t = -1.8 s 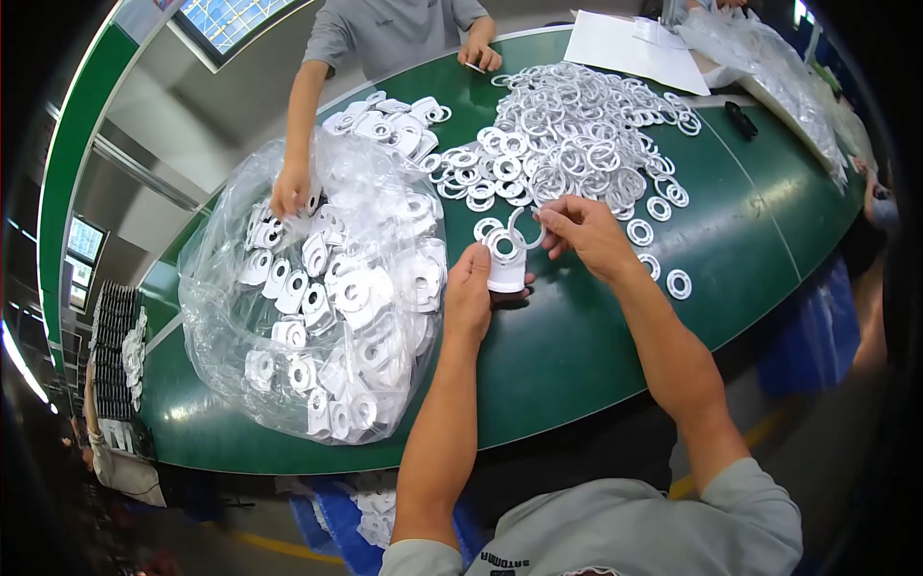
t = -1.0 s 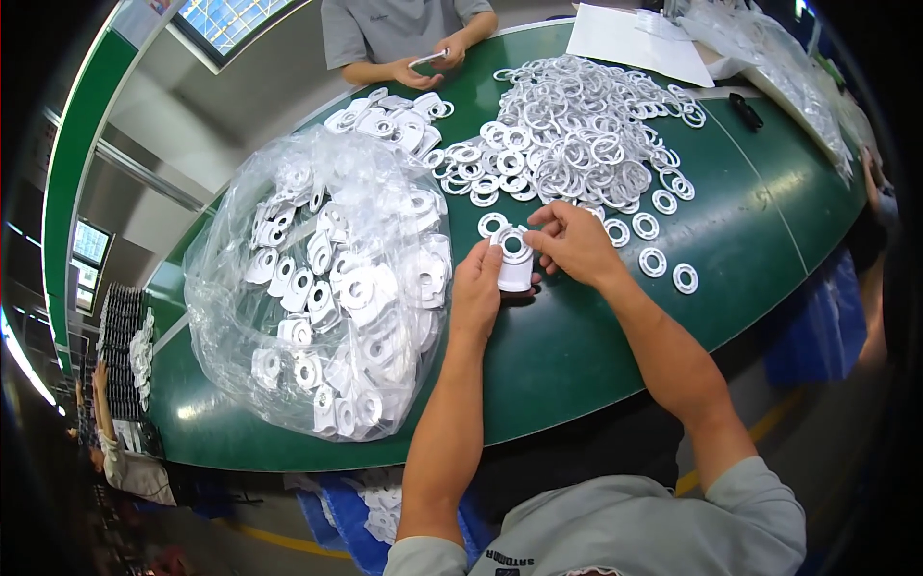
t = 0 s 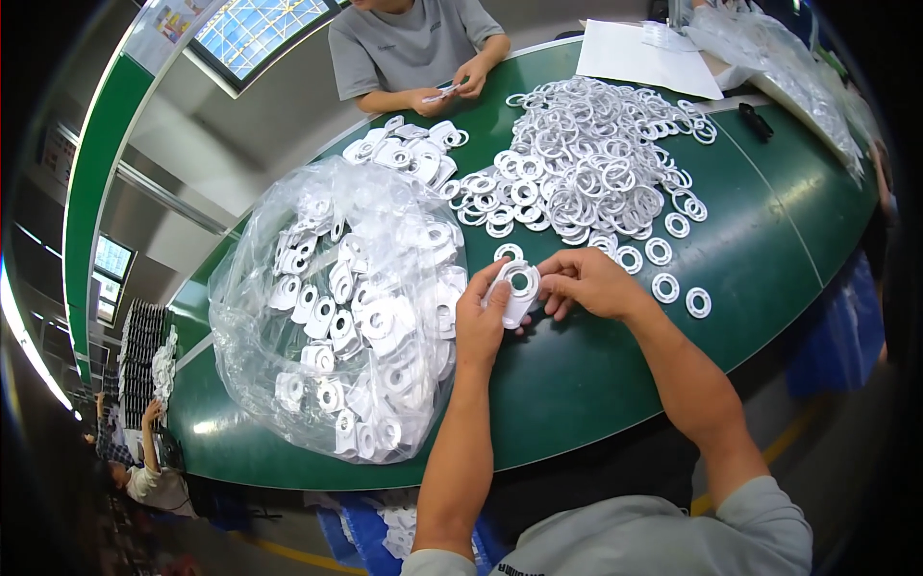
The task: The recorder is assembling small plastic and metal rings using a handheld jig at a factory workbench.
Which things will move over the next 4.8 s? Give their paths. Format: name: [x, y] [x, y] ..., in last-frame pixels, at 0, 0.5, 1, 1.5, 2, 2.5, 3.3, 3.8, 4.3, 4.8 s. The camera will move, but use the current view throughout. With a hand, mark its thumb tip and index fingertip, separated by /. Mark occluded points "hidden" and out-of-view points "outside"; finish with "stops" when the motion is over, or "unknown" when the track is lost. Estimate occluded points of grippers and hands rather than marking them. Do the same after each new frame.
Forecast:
white plastic plate with round hole: [513, 292] [514, 293] [512, 287] [520, 304] [530, 320] [525, 329] [526, 317] [521, 296] [528, 286] [532, 295]
thin white split ring: [521, 281] [526, 286] [522, 280] [533, 297] [533, 311] [530, 320] [532, 309] [522, 286] [529, 277] [534, 285]
left hand: [506, 280]/[509, 262] [517, 291]/[505, 261] [523, 299]/[503, 267] [525, 302]/[518, 280] [519, 294]/[525, 295] [516, 302]/[512, 304] [515, 297]/[514, 301] [519, 287]/[505, 280] [531, 287]/[514, 274] [525, 288]/[514, 276]
right hand: [544, 280]/[536, 280] [543, 287]/[542, 288] [541, 293]/[536, 277] [536, 276]/[544, 279] [528, 288]/[545, 289] [523, 298]/[540, 302] [533, 291]/[548, 295] [531, 284]/[536, 276] [538, 265]/[533, 268] [539, 269]/[545, 273]

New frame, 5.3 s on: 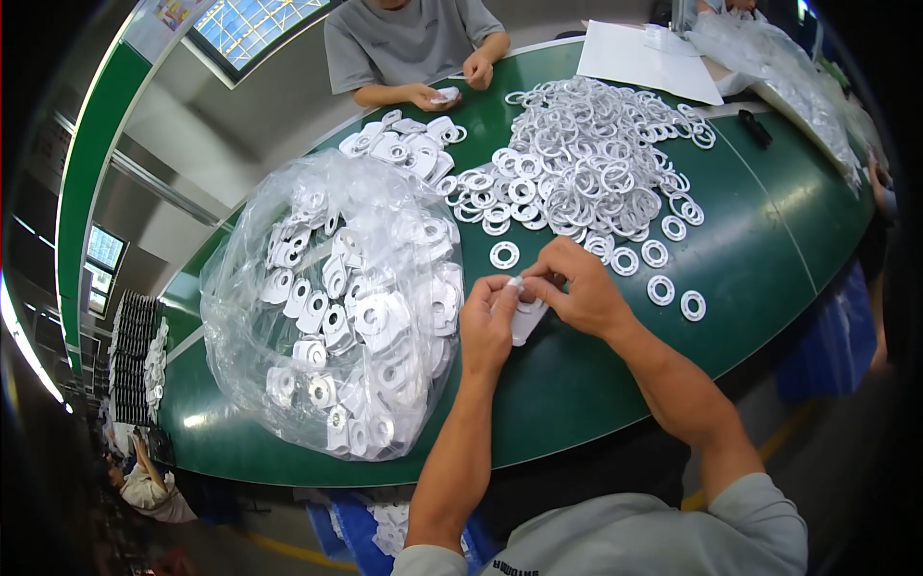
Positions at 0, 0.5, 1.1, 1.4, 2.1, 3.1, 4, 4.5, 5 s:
white plastic plate with round hole: [526, 312] [525, 333] [532, 384] [530, 387] [406, 517] hidden hidden hidden hidden
thin white split ring: [529, 301] [530, 325] hidden hidden [409, 509] hidden hidden hidden hidden
clear bag of white plates: [333, 304] [333, 304] [333, 304] [333, 304] [333, 304] [333, 304] [391, 313] [292, 277] [337, 301]
left hand: [511, 285]/[514, 281] [518, 309]/[517, 310] [545, 382]/[539, 374] [541, 384]/[538, 377] [390, 503]/[394, 492] [357, 349]/[332, 329] [241, 290]/[236, 297] [67, 215]/[79, 212] [170, 304]/[149, 302]
right hand: [529, 292]/[530, 278] [527, 305]/[541, 309] [555, 387]/[567, 383] [553, 387]/[569, 383] [544, 299]/[558, 316] [543, 295]/[559, 311] [573, 310]/[583, 325] [555, 308]/[570, 320] [534, 254]/[539, 265]

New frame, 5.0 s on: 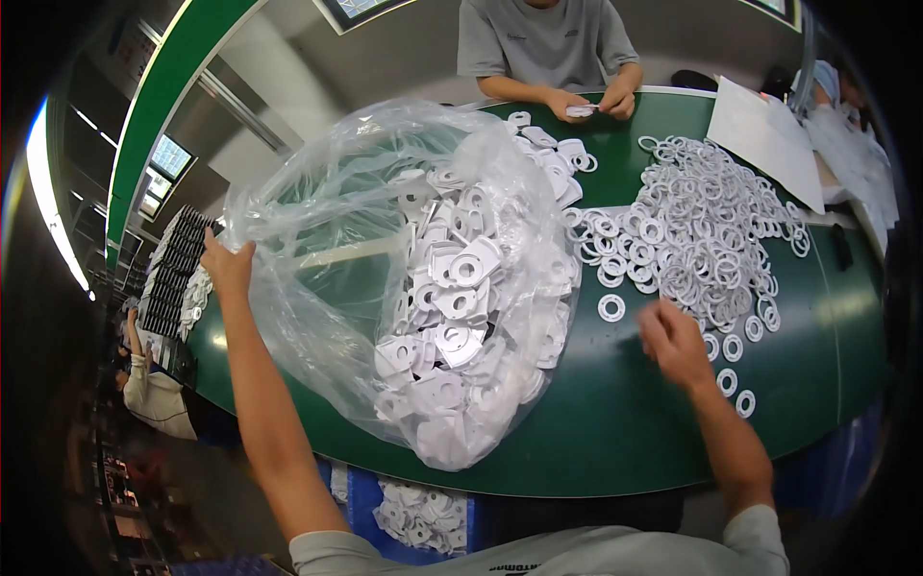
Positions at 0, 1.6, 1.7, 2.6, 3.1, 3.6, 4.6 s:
clear bag of white plates: [421, 281] [409, 302] [419, 288] [414, 280] [427, 282] stops
left hand: [246, 246]/[223, 238] [480, 437]/[443, 411] [483, 430]/[446, 403] [408, 366]/[378, 347] [408, 432]/[402, 414] [464, 440]/[456, 424] [493, 397]/[481, 365]
right hand: [645, 316]/[643, 326] [455, 173]/[458, 176] [457, 155]/[466, 167] [492, 243]/[486, 210] [542, 352]/[553, 338] [499, 334]/[505, 309] [659, 358]/[659, 354]

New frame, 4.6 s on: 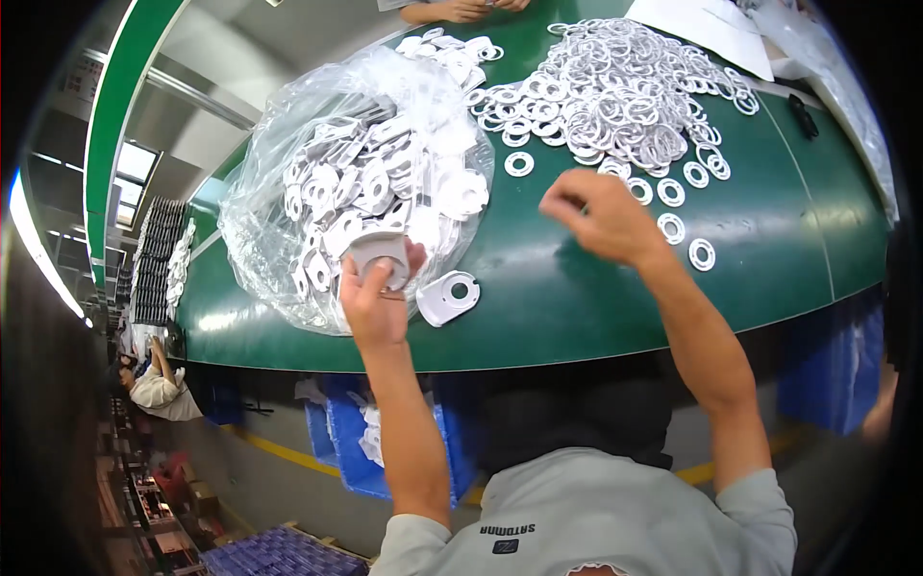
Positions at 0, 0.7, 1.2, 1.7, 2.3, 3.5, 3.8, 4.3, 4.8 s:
white plastic plate with round hole: [379, 259] [591, 212] [569, 180] [571, 195] [541, 185] [563, 193] [566, 188] stops
flat white washer ring: [671, 229] [663, 222] [607, 184] [583, 189] [536, 169] [559, 177] [562, 173] [572, 175] [572, 175]
thin white split ring: hidden hidden hidden hidden hidden [628, 120] [584, 140] [574, 175] [572, 176]
left hand: [388, 258]/[377, 233] [597, 226]/[583, 171] [578, 187]/[562, 164] [573, 189]/[569, 181] [526, 175]/[531, 166] [552, 178]/[558, 174] [539, 167]/[561, 166] [541, 165]/[573, 168] [561, 179]/[572, 168]
right hand: [557, 193]/[560, 192] [659, 235]/[675, 213] [618, 181]/[631, 175] [588, 173]/[592, 157] [682, 113]/[685, 116] [640, 113]/[638, 97] [602, 134]/[597, 132] [589, 166]/[592, 171] [578, 187]/[582, 168]

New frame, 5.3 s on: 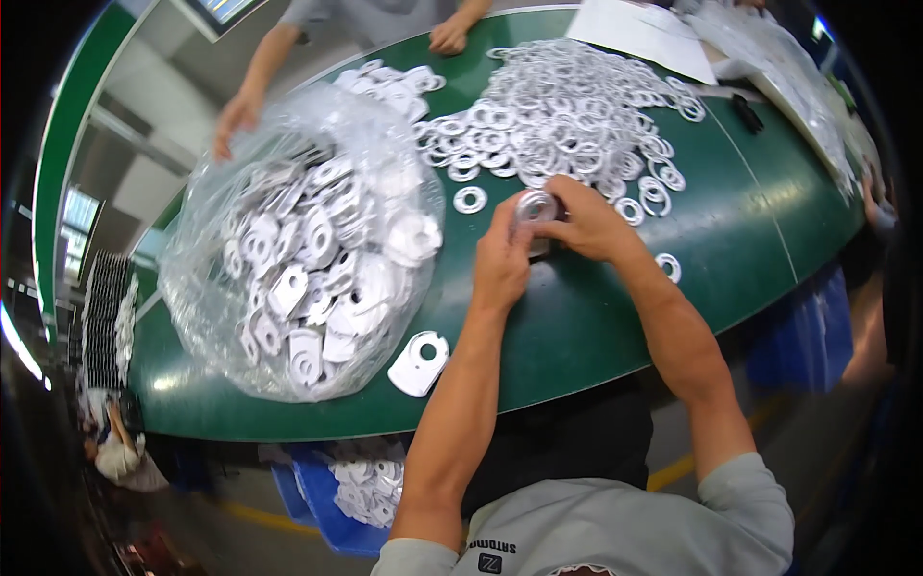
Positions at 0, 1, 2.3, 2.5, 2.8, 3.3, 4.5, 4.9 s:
white plastic plate with round hole: [537, 220] [591, 180] [528, 239] [528, 236] [518, 221] [519, 217] [525, 230] [527, 233]
flat white washer ring: [537, 209] hidden [532, 230] [533, 227] [531, 215] [532, 214] [533, 231] [533, 231]
thin white split ring: [537, 207] hidden [534, 230] [534, 227] [533, 215] [534, 214] [535, 233] [535, 233]
left hand: [531, 220]/[531, 193] [576, 214]/[569, 196] [516, 211]/[527, 207] [516, 210]/[524, 206] [522, 215]/[509, 192] [533, 234]/[509, 197] [525, 216]/[525, 215] [523, 214]/[525, 216]
right hand: [537, 230]/[548, 202] [596, 189]/[591, 167] [552, 211]/[551, 225] [553, 215]/[553, 226] [550, 212]/[548, 217] [548, 227]/[544, 212] [537, 211]/[544, 211] [536, 209]/[544, 215]

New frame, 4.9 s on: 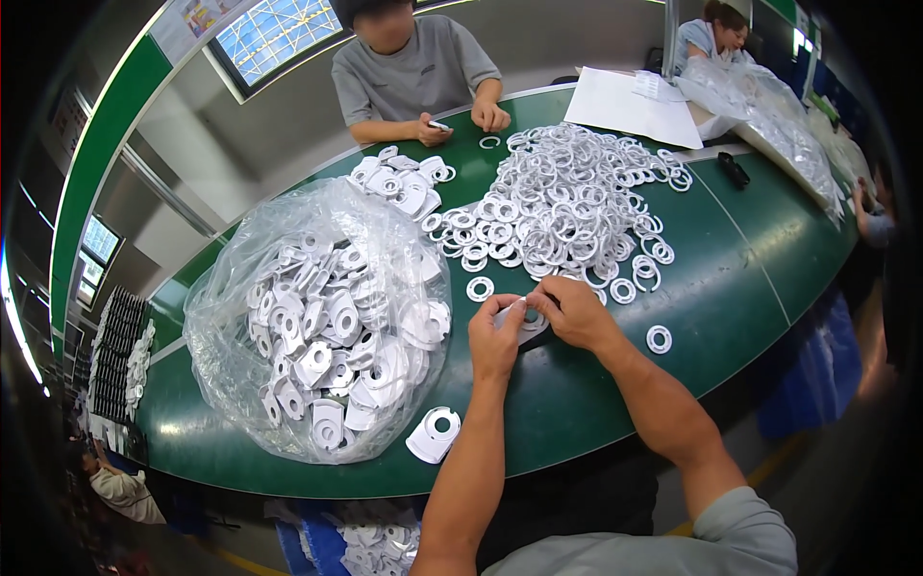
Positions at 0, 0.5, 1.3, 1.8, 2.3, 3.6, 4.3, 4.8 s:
white plastic plate with round hole: [525, 318] [529, 323] [522, 324] [442, 529] hidden hidden hidden hidden
flat white washer ring: [531, 317] [529, 322] [526, 319] [449, 522] hidden hidden hidden hidden
thin white split ring: [532, 318] [531, 323] [527, 321] [449, 522] hidden hidden hidden hidden
left hand: [521, 302]/[523, 303] [517, 305]/[518, 306] [515, 302]/[515, 302] [425, 528]/[420, 509] outside outside outside outside
right hand: [532, 297]/[539, 301] [525, 298]/[543, 308] [532, 297]/[546, 304] [617, 254]/[611, 271] [611, 542]/[612, 533] outside outside [743, 548]/[738, 560]

